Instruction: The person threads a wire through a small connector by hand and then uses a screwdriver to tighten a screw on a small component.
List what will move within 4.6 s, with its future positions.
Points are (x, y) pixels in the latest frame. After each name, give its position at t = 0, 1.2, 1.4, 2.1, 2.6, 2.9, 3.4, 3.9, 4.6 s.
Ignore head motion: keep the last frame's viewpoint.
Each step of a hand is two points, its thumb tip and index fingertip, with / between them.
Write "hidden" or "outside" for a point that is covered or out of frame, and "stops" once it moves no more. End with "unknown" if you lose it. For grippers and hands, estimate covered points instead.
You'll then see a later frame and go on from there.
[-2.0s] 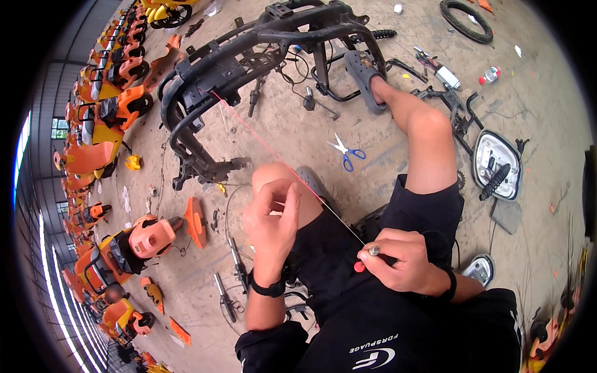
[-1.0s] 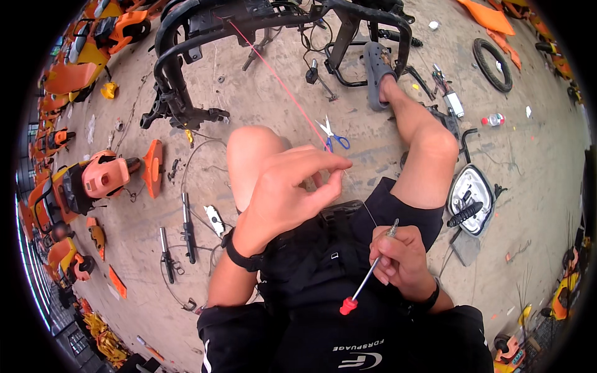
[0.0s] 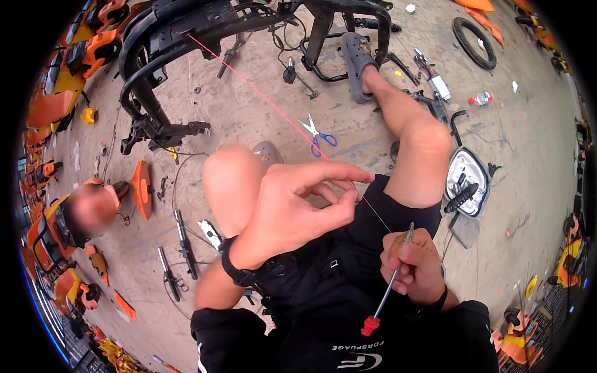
red-handled screwdriver: (392, 283) (408, 275) (404, 274) (399, 277) (398, 280) (400, 280) (395, 278) (386, 280) (385, 281)
left hand: (347, 195)/(357, 178) (342, 172)/(354, 167) (341, 167)/(352, 162) (336, 179)/(345, 160) (335, 177)/(347, 165) (326, 171)/(326, 155) (346, 186)/(346, 173) (338, 178)/(334, 172) (325, 180)/(338, 174)
right hand: (400, 248)/(391, 270) (414, 228)/(412, 259) (411, 229)/(406, 258) (408, 236)/(400, 262) (409, 234)/(400, 264) (410, 235)/(400, 263) (402, 236)/(393, 262) (393, 243)/(385, 267) (392, 244)/(382, 267)

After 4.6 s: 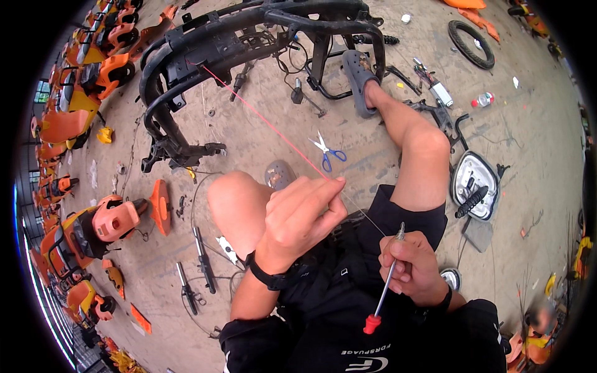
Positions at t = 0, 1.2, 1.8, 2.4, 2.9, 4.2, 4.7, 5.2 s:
red-handled screwdriver: (389, 279) (380, 281) (374, 279) (367, 270) (364, 274) (363, 274) (358, 271) (361, 257)
pink string with thin wire end: (292, 145) (289, 147) (290, 149) (286, 152) (284, 159) (282, 161) (285, 163) (284, 147)
left hand: (329, 187)/(338, 180) (326, 190)/(331, 186) (318, 189)/(324, 178) (323, 195)/(325, 189) (309, 199)/(316, 188) (303, 200)/(310, 199) (354, 289)/(348, 247) (351, 269)/(354, 262)
right hand: (394, 244)/(386, 265) (386, 248)/(376, 268) (378, 253)/(370, 269) (364, 262)/(368, 267) (360, 267)/(364, 269) (358, 269)/(363, 269) (361, 265)/(354, 263) (376, 241)/(358, 244)

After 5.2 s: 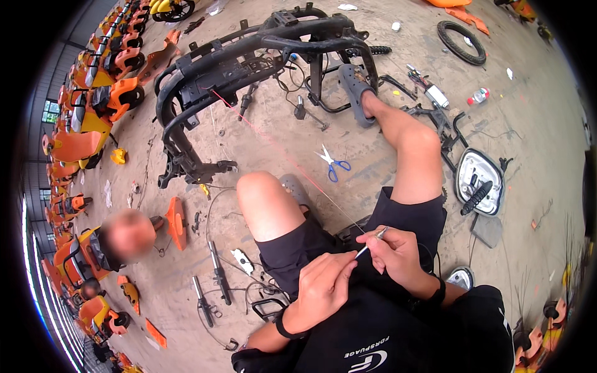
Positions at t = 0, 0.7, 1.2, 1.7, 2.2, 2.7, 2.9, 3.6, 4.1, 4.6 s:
red-handled screwdriver: (362, 251) (350, 254) (337, 259) (336, 251) (335, 254) (338, 256) (338, 257) stops
pink string with thin wire end: (286, 156) (288, 171) (288, 169) (285, 163) (283, 159) (278, 163) stops
left hand: (353, 262)/(355, 254) (346, 262)/(345, 260) (338, 261)/(338, 257) (336, 256)/(332, 250) (337, 258)/(328, 250) (337, 261)/(332, 254) (336, 264)/(331, 257) (341, 268)/(333, 257) (336, 266)/(336, 262) (340, 268)/(333, 258)
right hand: (374, 235)/(360, 240) (375, 239)/(365, 231) (358, 241)/(356, 234) (354, 233)/(358, 232) (365, 203)/(361, 206) (310, 215)/(296, 196) (306, 215)/(290, 194) (308, 211)/(297, 200) (305, 212)/(291, 196) (308, 209)/(298, 199)

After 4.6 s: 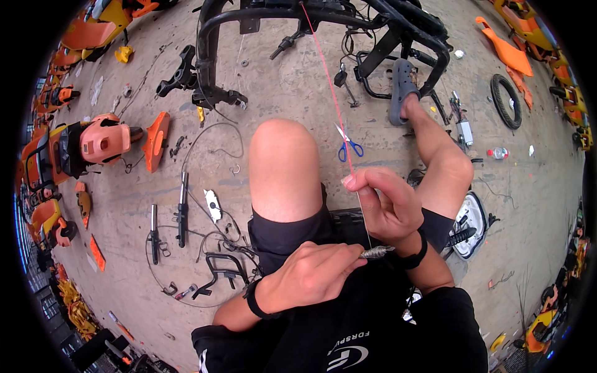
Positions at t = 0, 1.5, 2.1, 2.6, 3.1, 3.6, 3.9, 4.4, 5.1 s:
right hand: (356, 187)/(356, 172) (376, 188)/(361, 157) (367, 195)/(364, 163) (364, 198)/(378, 158) (366, 192)/(377, 157) (369, 187)/(377, 157) (369, 186)/(378, 155) (364, 190)/(363, 162) (364, 189)/(365, 164)

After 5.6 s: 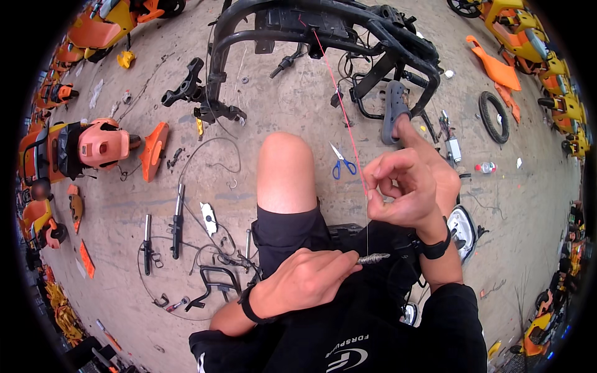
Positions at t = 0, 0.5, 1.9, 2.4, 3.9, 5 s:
red-handled screwdriver: (359, 260) (359, 261) (338, 263) (335, 265) (358, 257) (388, 231)
pink string with thin wire end: (352, 137) (348, 138) (335, 140) (336, 141) (342, 136) (360, 132)
left hand: (351, 269)/(354, 258) (353, 270)/(353, 259) (332, 261)/(335, 260) (332, 266)/(333, 262) (352, 260)/(360, 255) (384, 242)/(381, 237)
right hand: (367, 193)/(374, 169) (369, 196)/(373, 169) (346, 205)/(356, 181) (348, 203)/(360, 180) (369, 259)/(350, 247) (403, 228)/(398, 213)

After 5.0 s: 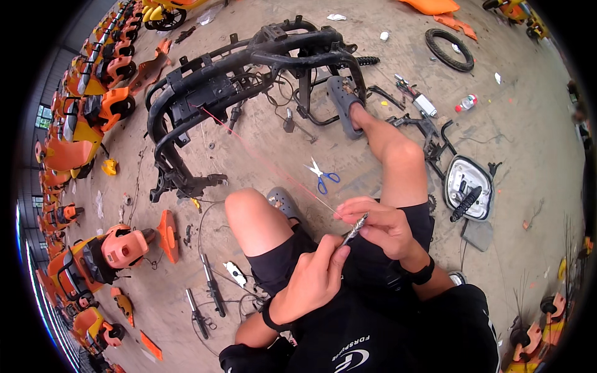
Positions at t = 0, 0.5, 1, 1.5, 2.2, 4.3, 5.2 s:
red-handled screwdriver: (347, 239) (348, 228) (343, 220) (345, 222) (355, 222) (335, 233) (344, 235)
pink string with thin wire end: (278, 168) (281, 159) (284, 156) (278, 151) (276, 144) (265, 153) (273, 160)
left hand: (345, 250)/(342, 247) (345, 225)/(355, 241) (339, 225)/(338, 225) (337, 219)/(346, 237) (333, 188)/(335, 173) (305, 191)/(301, 186) (316, 197)/(309, 196)
right hand: (362, 229)/(346, 220) (372, 207)/(360, 202) (368, 199)/(359, 195) (351, 216)/(333, 212) (362, 211)/(349, 214) (334, 223)/(322, 225) (345, 224)/(336, 226)

